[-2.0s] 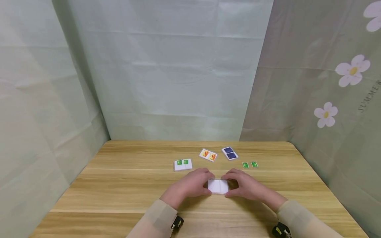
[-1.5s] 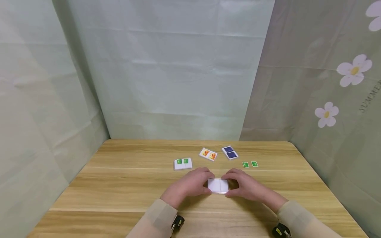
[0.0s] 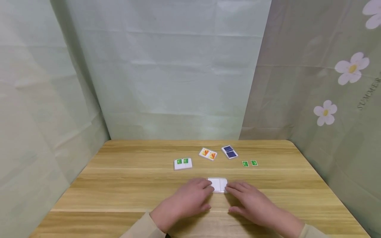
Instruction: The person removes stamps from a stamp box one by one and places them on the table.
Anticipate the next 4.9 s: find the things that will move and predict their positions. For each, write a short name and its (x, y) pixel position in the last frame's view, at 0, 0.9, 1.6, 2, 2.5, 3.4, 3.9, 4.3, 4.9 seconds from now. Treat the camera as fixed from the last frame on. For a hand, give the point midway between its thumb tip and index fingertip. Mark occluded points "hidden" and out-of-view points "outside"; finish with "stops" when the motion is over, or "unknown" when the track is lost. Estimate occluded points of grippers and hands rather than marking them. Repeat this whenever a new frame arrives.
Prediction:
closed white stamp box: (217, 185) (214, 179) (206, 166) (205, 160) (205, 157) stops
left hand: (205, 199) (202, 195) (196, 178) (195, 171) (195, 167) (181, 166) (175, 165) stops
right hand: (221, 199) (216, 193) (206, 177) (204, 171) (204, 167) (197, 170) (188, 172) (185, 174) (185, 176)

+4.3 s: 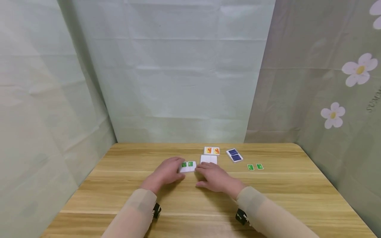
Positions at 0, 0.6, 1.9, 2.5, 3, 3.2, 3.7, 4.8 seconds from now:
white stamp box base: (188, 167) (188, 168) (202, 179) (208, 183) (211, 184) (211, 185) (214, 185) (216, 186)
clear plastic lid: (188, 166) (188, 167) (203, 178) (209, 182) (211, 183) (211, 184) stops
green stamp: (190, 164) (191, 165) (205, 176) (212, 180) (214, 181) (214, 182) (216, 182) (217, 183)
green stamp: (185, 165) (185, 166) (199, 177) (204, 180) (207, 182) (207, 182) stops
left hand: (178, 169) (179, 170) (194, 180) (200, 185) (202, 187) stops
right hand: (189, 177) (189, 179) (207, 192) (212, 195) (214, 193) (213, 188) stops

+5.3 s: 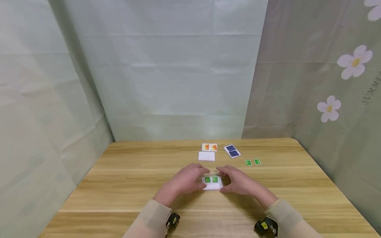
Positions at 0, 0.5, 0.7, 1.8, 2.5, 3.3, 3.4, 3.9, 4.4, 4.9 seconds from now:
clear plastic lid: (210, 176) (205, 173) (202, 172) (182, 165) stops
left hand: (201, 180) (195, 176) (192, 175) (173, 164) (170, 164) (174, 163) (177, 164) (194, 173) (198, 181) (199, 184)

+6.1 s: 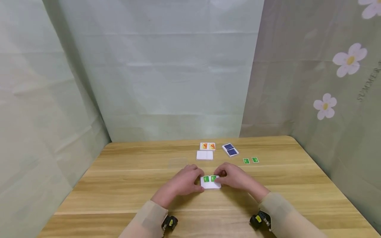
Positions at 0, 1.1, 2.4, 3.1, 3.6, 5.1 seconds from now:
green stamp: (214, 178) (214, 176) (233, 171) (249, 170) stops
right hand: (209, 180) (211, 176) (229, 170) (244, 167) stops

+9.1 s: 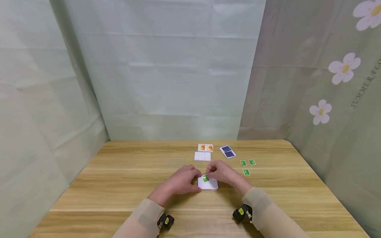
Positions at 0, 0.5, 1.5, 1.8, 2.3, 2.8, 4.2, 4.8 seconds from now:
green stamp: (205, 178) (209, 174) (236, 169) (245, 168) (254, 169) (256, 171) (255, 172) hidden
right hand: (201, 176) (204, 172) (232, 167) (240, 166) (249, 167) (251, 168) (244, 167) (220, 173)

